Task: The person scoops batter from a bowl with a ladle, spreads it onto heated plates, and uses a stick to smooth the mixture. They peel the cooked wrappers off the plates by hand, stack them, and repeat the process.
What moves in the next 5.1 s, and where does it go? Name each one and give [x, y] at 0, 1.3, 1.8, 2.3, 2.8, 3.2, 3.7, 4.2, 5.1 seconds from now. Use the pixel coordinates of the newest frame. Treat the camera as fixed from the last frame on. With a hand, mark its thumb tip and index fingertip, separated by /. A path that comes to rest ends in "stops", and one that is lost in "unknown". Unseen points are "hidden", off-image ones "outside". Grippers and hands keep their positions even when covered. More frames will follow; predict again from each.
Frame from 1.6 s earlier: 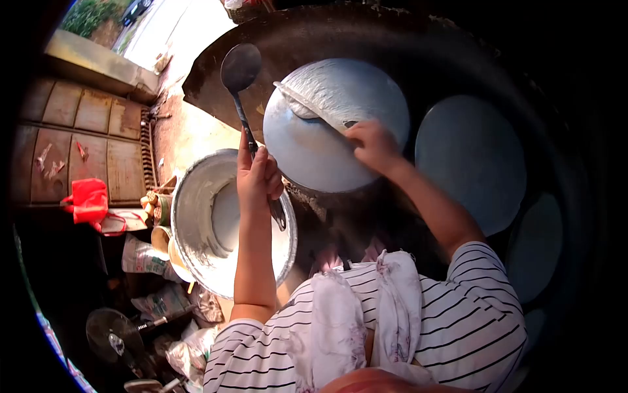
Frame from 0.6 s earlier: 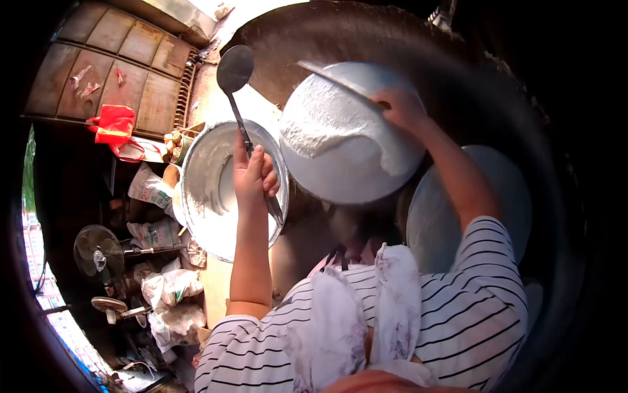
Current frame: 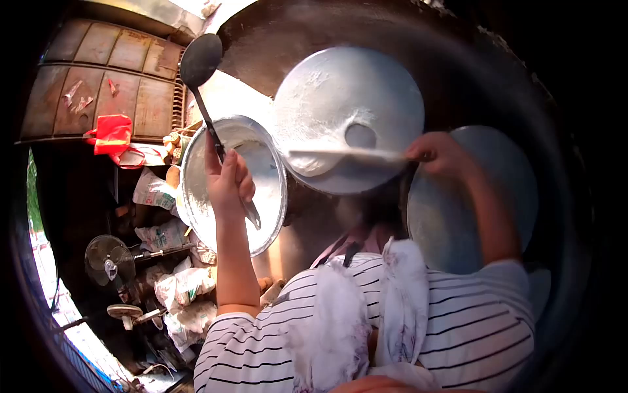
metal ladle: [213, 133] [126, 252] [152, 261] [281, 286] [290, 236] [265, 277] [259, 208] [297, 236] hidden
long flat spreading stick: [353, 155] [319, 205] [357, 200] [411, 207] [390, 220] [377, 216] [450, 270] [444, 248] [578, 320]
thin round wrapper: [473, 199] [473, 199] [473, 199] [473, 199] [473, 199] [473, 199] [473, 199] [473, 199] [546, 260]
left hand: [233, 149]/[214, 127] [158, 227]/[146, 196] [190, 230]/[177, 193] [282, 237]/[290, 195] [313, 176]/[301, 196] [281, 223]/[267, 239] [258, 188]/[259, 188] [344, 224]/[346, 212] [517, 329]/[520, 335]
right hand: [419, 161]/[411, 152] [315, 205]/[324, 198] [350, 227]/[356, 214] [394, 248]/[405, 237] [383, 246]/[387, 235] [366, 237]/[375, 224] [453, 299]/[463, 291] [472, 289]/[477, 281] [533, 349]/[539, 346]

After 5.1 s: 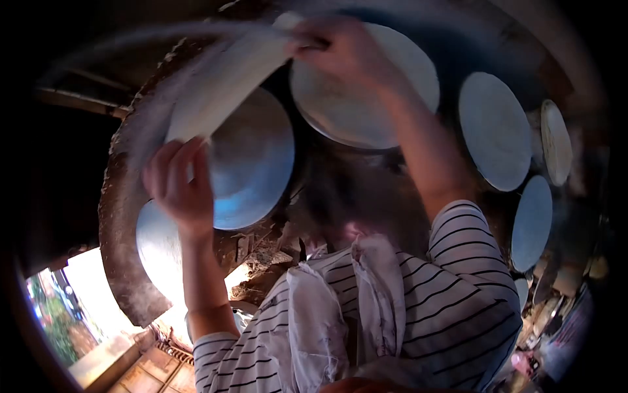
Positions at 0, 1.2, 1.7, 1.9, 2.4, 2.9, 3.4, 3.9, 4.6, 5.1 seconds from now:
metal ladle: hidden hidden hidden hidden hidden hidden [254, 345] [265, 343] [239, 352] [238, 348]
long flat spreading stick: [186, 29] [461, 18] [574, 125] [590, 182] [581, 181] [578, 192] [401, 218] [241, 336] [246, 334] [252, 331]
thin round wrapper: [228, 81] [395, 11] [532, 84] [576, 127] [566, 149] [558, 144] stops
thin round wrapper: [365, 88] [397, 15] hidden hidden hidden hidden hidden hidden hidden hidden
left hand: [204, 144]/[201, 138] outside [580, 66]/[578, 60] unknown
right hand: [297, 51]/[295, 39] [457, 17]/[447, 21] [547, 149]/[552, 158] [575, 176]/[577, 186] [566, 178]/[566, 181] [565, 194]/[566, 195] [407, 260]/[416, 268] [259, 329]/[253, 327] [264, 340]/[258, 333] [273, 341]/[268, 333]

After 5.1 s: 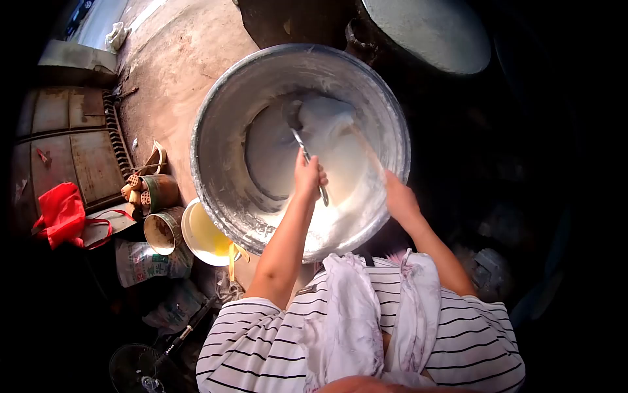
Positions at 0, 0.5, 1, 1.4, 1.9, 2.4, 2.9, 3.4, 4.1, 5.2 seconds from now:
metal ladle: [303, 149] [349, 151] [537, 356] [381, 256] [480, 174] [608, 199] [581, 187] [579, 152] [586, 137] [592, 141]
long flat spreading stick: [371, 152] [372, 162] [556, 165] [439, 181] [488, 175] [556, 204] [565, 200] [575, 180] [580, 171] [582, 157]
left hand: [318, 157]/[305, 145] [350, 152]/[352, 164] [495, 381]/[462, 382] [358, 269]/[365, 312] [466, 181]/[457, 221] [608, 195]/[606, 198] [580, 192]/[580, 186] [579, 160]/[578, 149] [585, 133]/[584, 137] [591, 156]/[589, 136]
right hand: [388, 189]/[385, 175] [398, 189]/[391, 174] [554, 207]/[554, 173] [470, 211]/[448, 193] [497, 213]/[487, 198] [544, 225]/[551, 222] [560, 204]/[560, 204] [567, 188]/[570, 184] [572, 184]/[574, 179] [579, 178]/[579, 173]

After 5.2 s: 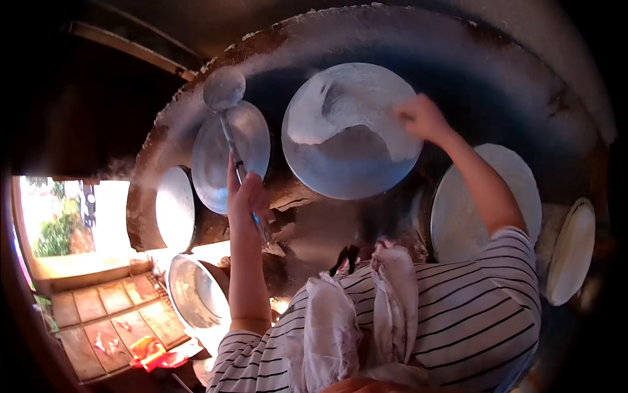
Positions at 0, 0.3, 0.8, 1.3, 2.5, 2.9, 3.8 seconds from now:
metal ladle: [234, 152] [238, 161] [254, 185] [309, 208] [228, 207] [302, 175] [318, 200]
long flat spreading stick: [368, 98] [329, 131] [343, 120] [387, 166] [376, 204] [421, 187] [336, 188]
left hand: [251, 172]/[235, 151] [258, 178]/[238, 160] [273, 209]/[255, 190] [311, 252]/[301, 225] [245, 241]/[230, 206] [301, 220]/[298, 178] [319, 196]/[309, 210]
right hand: [407, 125]/[399, 119] [386, 135]/[374, 133] [396, 121]/[384, 119] [447, 186]/[437, 182] [380, 245]/[384, 231] [414, 227]/[419, 214] [343, 219]/[348, 204]

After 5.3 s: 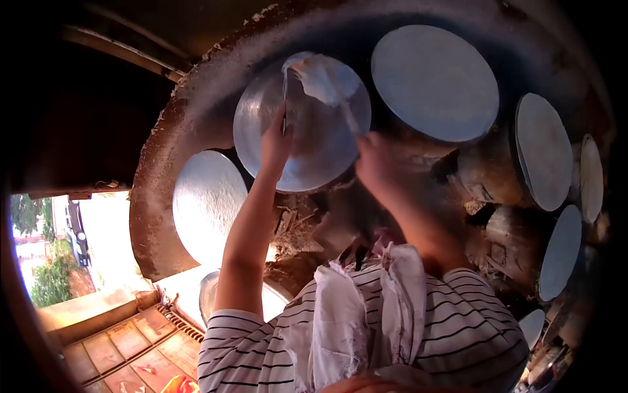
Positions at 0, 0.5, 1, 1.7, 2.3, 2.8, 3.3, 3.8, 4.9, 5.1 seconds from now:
metal ladle: [285, 108] [246, 138] [223, 152] [232, 164] [218, 198] [311, 205] [336, 201] [210, 286] [227, 287] [245, 250]
long flat spreading stick: [347, 113] [340, 83] [287, 96] [291, 123] [282, 123] [328, 97] [314, 128] [269, 200] [363, 173] [347, 180]
left hand: [290, 129]/[281, 106] [259, 149]/[247, 135] [239, 161]/[221, 148] [258, 165]/[231, 167] [244, 194]/[218, 202] [354, 227]/[326, 224] [371, 232]/[346, 221] [256, 293]/[217, 287] [276, 306]/[236, 291] [291, 276]/[251, 257]
right hand: [364, 156]/[359, 137] [367, 124]/[359, 110] [326, 119]/[316, 111] [338, 100]/[326, 101] [326, 89]/[309, 94] [359, 63]/[347, 67] [364, 101]/[350, 103] [279, 213]/[280, 209] [371, 191]/[369, 179] [364, 199]/[359, 186]

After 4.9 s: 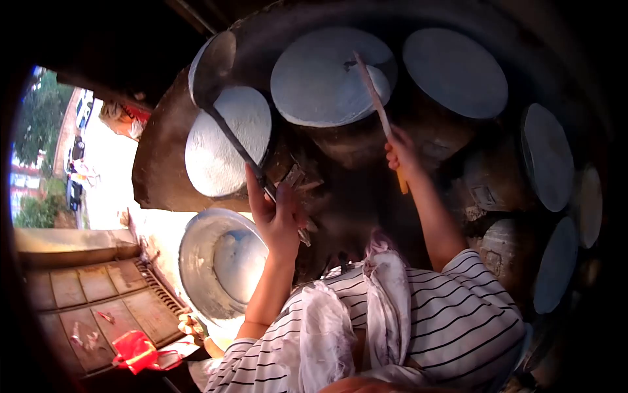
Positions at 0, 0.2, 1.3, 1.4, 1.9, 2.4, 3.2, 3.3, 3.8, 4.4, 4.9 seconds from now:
metal ladle: [240, 149] [274, 115] [351, 58] [341, 54] [356, 87] [217, 180] [255, 267] [254, 264] [257, 259] [255, 261] [252, 249]
long flat spreading stick: [383, 118] [369, 118] [387, 69] [395, 70] [365, 91] [342, 104] [321, 82] [325, 84] [352, 92] [353, 111] [314, 33]
left hand: [281, 187]/[246, 161] [309, 153]/[275, 129] [360, 53]/[352, 50] [347, 55]/[343, 57] [363, 86]/[364, 94] [214, 192]/[220, 214] [250, 264]/[248, 265] [251, 261]/[249, 262] [255, 258]/[254, 255] [254, 260]/[255, 258] [243, 246]/[255, 242]
right hand: [388, 134]/[387, 126] [381, 137]/[378, 128] [411, 88]/[407, 77] [417, 91]/[412, 82] [384, 116]/[381, 104] [379, 117]/[373, 108] [364, 62]/[355, 61] [369, 64]/[360, 63] [400, 74]/[388, 71] [396, 89]/[386, 88] [351, 46]/[347, 42]

